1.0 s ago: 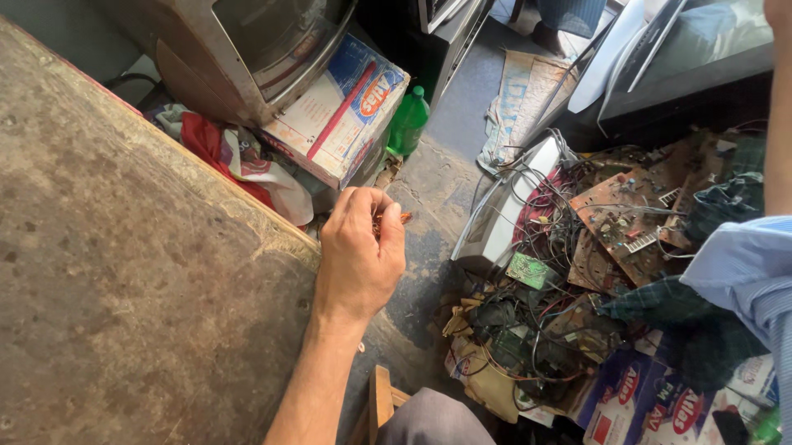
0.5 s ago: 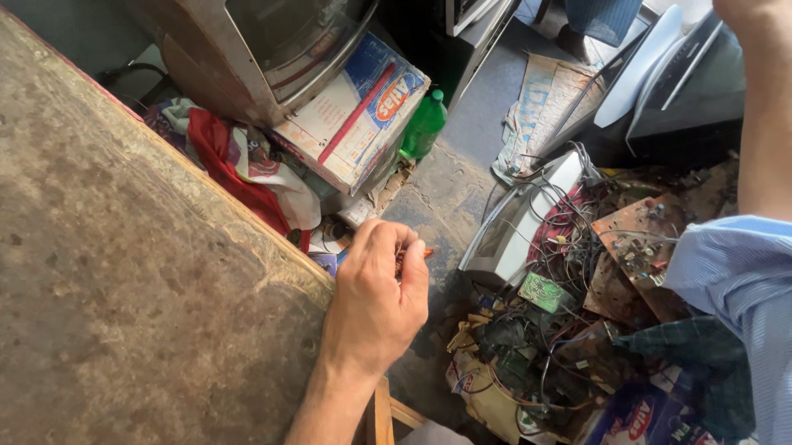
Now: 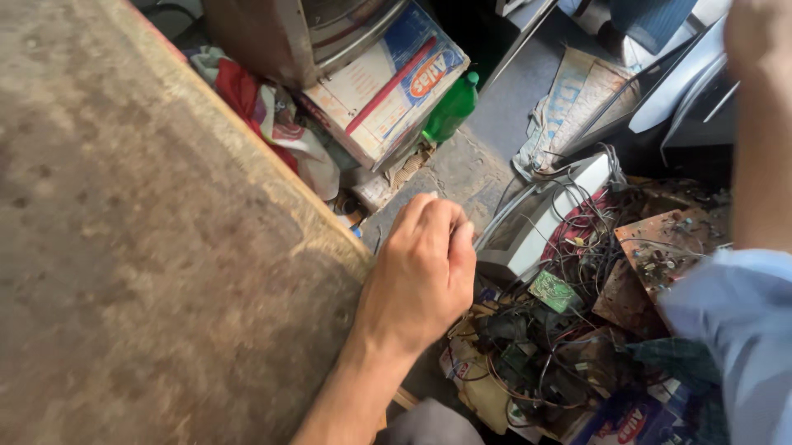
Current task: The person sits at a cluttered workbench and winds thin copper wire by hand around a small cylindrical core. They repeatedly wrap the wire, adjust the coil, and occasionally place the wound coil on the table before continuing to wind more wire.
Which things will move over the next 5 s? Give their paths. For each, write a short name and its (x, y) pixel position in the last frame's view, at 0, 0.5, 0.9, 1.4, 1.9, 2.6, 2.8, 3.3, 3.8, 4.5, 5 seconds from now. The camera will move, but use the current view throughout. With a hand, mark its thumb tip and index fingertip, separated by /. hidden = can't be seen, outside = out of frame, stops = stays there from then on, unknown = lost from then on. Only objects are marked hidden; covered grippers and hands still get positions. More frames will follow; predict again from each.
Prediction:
copper wire coil: (441, 278) (421, 339) outside outside outside outside outside outside outside outside outside
left hand: (465, 229)/(454, 226) (390, 331)/(392, 327) outside outside outside outside outside outside outside outside outside

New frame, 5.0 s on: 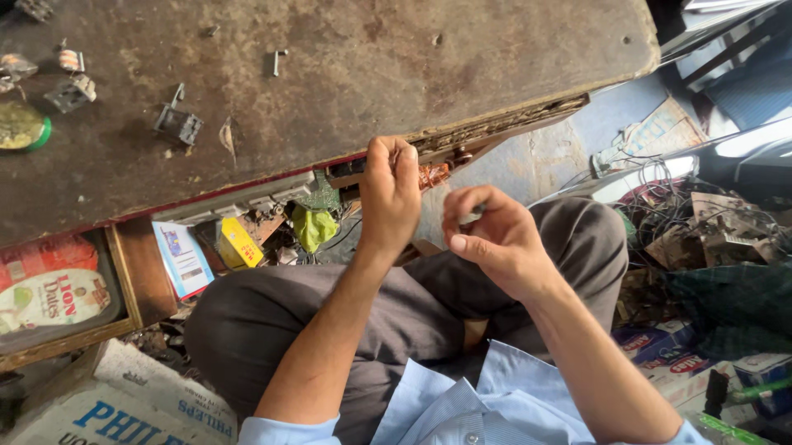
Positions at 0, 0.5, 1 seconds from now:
copper wire coil: (428, 176) (422, 177) (393, 68)
small whitish bobbin core: hidden (472, 194) (448, 64)
left hand: (414, 143)/(414, 146) (404, 140)/(412, 141) outside
right hand: (453, 236)/(461, 212) (478, 202)/(475, 173) (424, 62)/(453, 17)

